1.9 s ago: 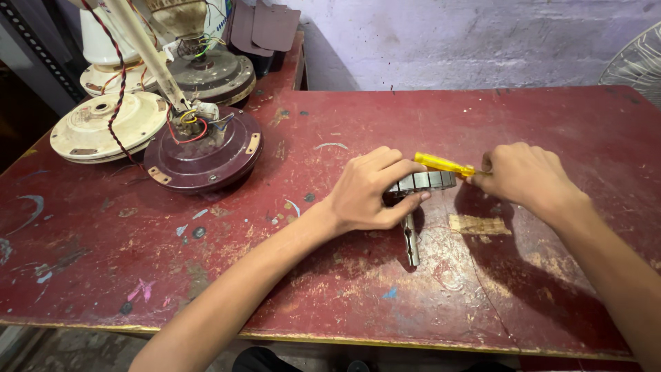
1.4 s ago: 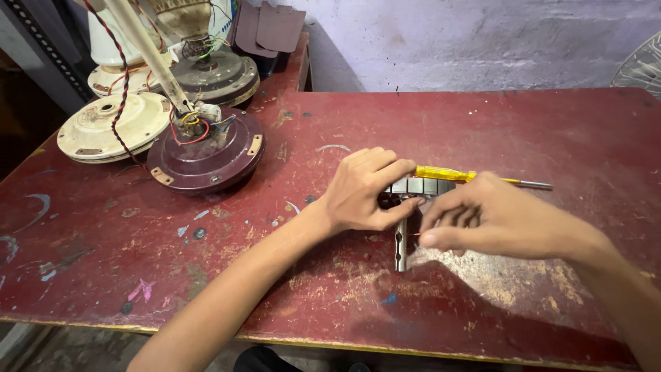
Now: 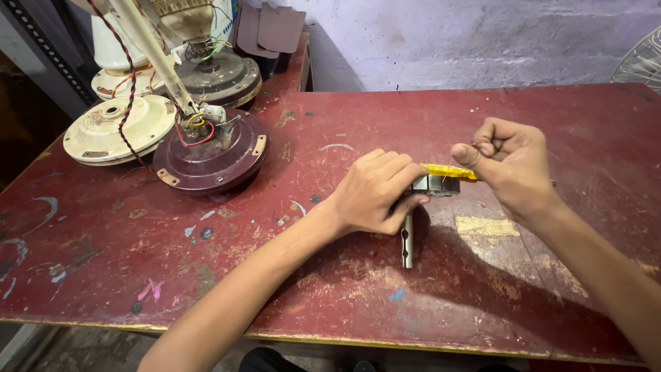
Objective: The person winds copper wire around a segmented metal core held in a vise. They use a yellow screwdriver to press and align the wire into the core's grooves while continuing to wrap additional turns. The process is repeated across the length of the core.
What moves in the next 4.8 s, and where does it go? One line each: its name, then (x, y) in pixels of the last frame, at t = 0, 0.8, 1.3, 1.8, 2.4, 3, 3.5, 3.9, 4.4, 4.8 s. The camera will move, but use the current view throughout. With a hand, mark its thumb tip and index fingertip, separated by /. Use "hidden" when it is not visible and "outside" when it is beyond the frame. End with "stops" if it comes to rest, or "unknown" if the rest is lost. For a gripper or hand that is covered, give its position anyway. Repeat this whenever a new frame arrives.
thin copper wire: (477, 146) (431, 154) hidden hidden hidden (561, 247) (566, 259) (565, 266) (553, 212) (566, 256)
left hand: (424, 202)/(423, 175) (422, 203)/(421, 178) (422, 202)/(421, 180) (419, 204)/(429, 170) (425, 201)/(421, 157) (428, 203)/(427, 175) (427, 206)/(425, 180) (428, 206)/(422, 179) (428, 205)/(421, 172) (425, 206)/(418, 181)
right hand: (456, 147)/(483, 159) (418, 169)/(435, 169) (421, 160)/(438, 154) (415, 152)/(433, 155) (426, 154)/(434, 150) (444, 173)/(449, 172) (455, 184)/(463, 187) (464, 189)/(464, 194) (459, 130)/(465, 125) (437, 201)/(440, 208)

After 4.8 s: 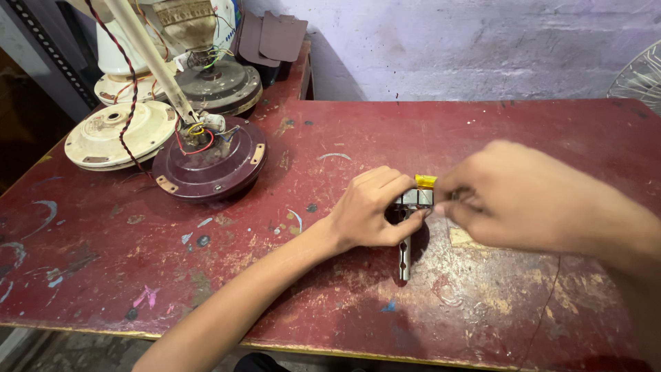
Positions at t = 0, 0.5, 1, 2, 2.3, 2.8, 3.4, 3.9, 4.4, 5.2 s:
thin copper wire: (558, 271) (528, 262) (512, 273) (483, 294) (471, 301) (486, 309) (472, 300) stops
left hand: (421, 216)/(415, 191) (422, 218)/(416, 188) (407, 219)/(417, 184) (415, 214)/(420, 173) (410, 213)/(414, 169) (412, 217)/(413, 171) (412, 214)/(417, 173) (411, 213)/(417, 166) stops
right hand: (432, 212)/(436, 219) (432, 204)/(433, 205) (442, 245)/(437, 249) (439, 220)/(437, 172) (427, 218)/(433, 184) (425, 216)/(431, 187) (429, 212)/(431, 188) (428, 207)/(433, 187) (423, 210)/(427, 183) (429, 212)/(433, 185)

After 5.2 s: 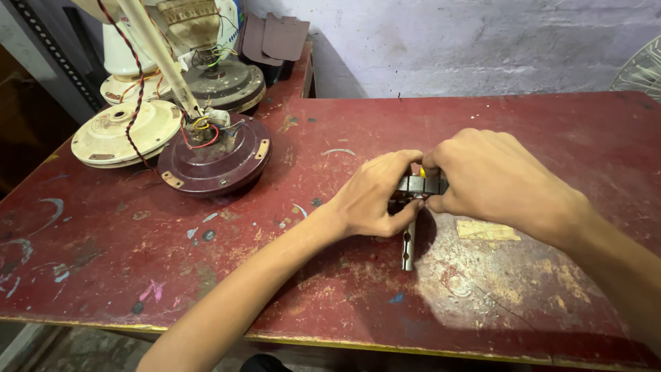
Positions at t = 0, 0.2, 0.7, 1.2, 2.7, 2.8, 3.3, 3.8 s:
thin copper wire: (475, 285) (476, 288) (505, 300) hidden (547, 238) (543, 235) (543, 226) (534, 215)
left hand: (415, 204)/(422, 157) (415, 206)/(422, 158) (424, 207)/(429, 165) (426, 209)/(427, 171) (432, 205)/(418, 178) stops
right hand: (432, 202)/(436, 176) (432, 203)/(434, 175) (432, 232)/(457, 219) (455, 249)/(439, 242) (471, 180)/(470, 165) (478, 169)/(465, 153) (464, 179)/(468, 168) (461, 157)/(461, 151)

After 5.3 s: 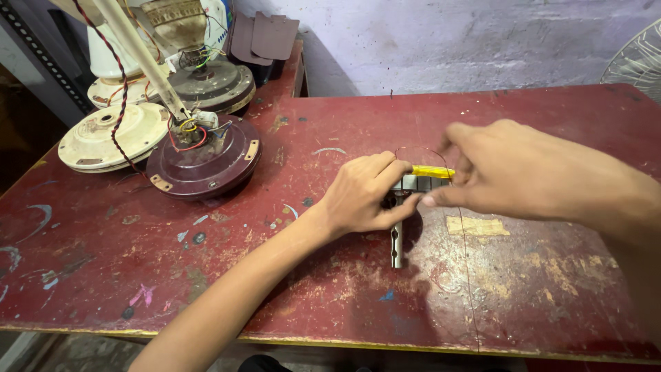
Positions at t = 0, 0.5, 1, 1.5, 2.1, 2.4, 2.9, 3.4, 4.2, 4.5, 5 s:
thin copper wire: (463, 227) (468, 212) (521, 216) (547, 246) (547, 260) (547, 267) (546, 278) (560, 227) (536, 216) (520, 225) (496, 240)
left hand: (416, 200)/(406, 172) (418, 201)/(407, 166) (420, 198)/(398, 147) (418, 200)/(410, 170) (399, 203)/(408, 175) (403, 202)/(407, 176) (409, 204)/(410, 175) (415, 206)/(410, 175) (414, 206)/(409, 178) (414, 206)/(408, 181) (415, 198)/(401, 176)
right hand: (436, 194)/(450, 154) (457, 132)/(450, 137) (429, 123)/(434, 121) (435, 206)/(438, 194) (421, 249)/(420, 248) (412, 248)/(413, 244) (437, 247)/(436, 242) (455, 175)/(460, 168) (443, 148)/(446, 141) (420, 158)/(416, 161) (446, 141)/(447, 138)

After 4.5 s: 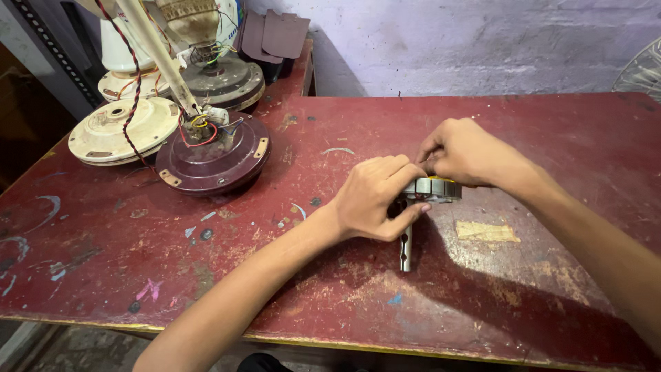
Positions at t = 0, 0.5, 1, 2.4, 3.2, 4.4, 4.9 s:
yellow screwdriver: (444, 180) (444, 180) (485, 141) (513, 221) (503, 177) (546, 143) (533, 91)
thin copper wire: (532, 230) (505, 243) stops
left hand: (423, 208)/(417, 183) (424, 201)/(411, 178) (424, 203)/(417, 181) (422, 207)/(415, 183) (426, 205)/(418, 181) (423, 205)/(412, 181) (427, 205)/(420, 152)
right hand: (428, 160)/(424, 163) (455, 144)/(455, 141) (499, 151)/(496, 153) (461, 215)/(440, 214) (454, 204)/(450, 204) (469, 166)/(475, 165) (464, 147)/(469, 138)

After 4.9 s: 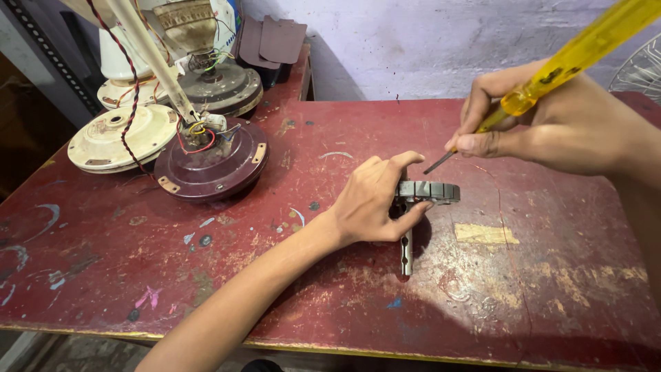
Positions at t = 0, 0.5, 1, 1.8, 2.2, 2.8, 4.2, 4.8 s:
yellow screwdriver: (527, 95) (519, 115) (514, 128) (499, 118) (477, 135) (500, 115) (526, 139) (536, 116)
left hand: (426, 208)/(419, 154) (426, 209)/(425, 165) (422, 208)/(412, 187) (423, 203)/(412, 180) (424, 206)/(412, 184) stops
right hand: (463, 150)/(468, 141) (462, 169)/(466, 160) (453, 179)/(461, 168) (424, 172)/(441, 163) (425, 199)/(424, 182) (434, 128)/(435, 153) (453, 177)/(448, 184) (466, 144)/(461, 154)

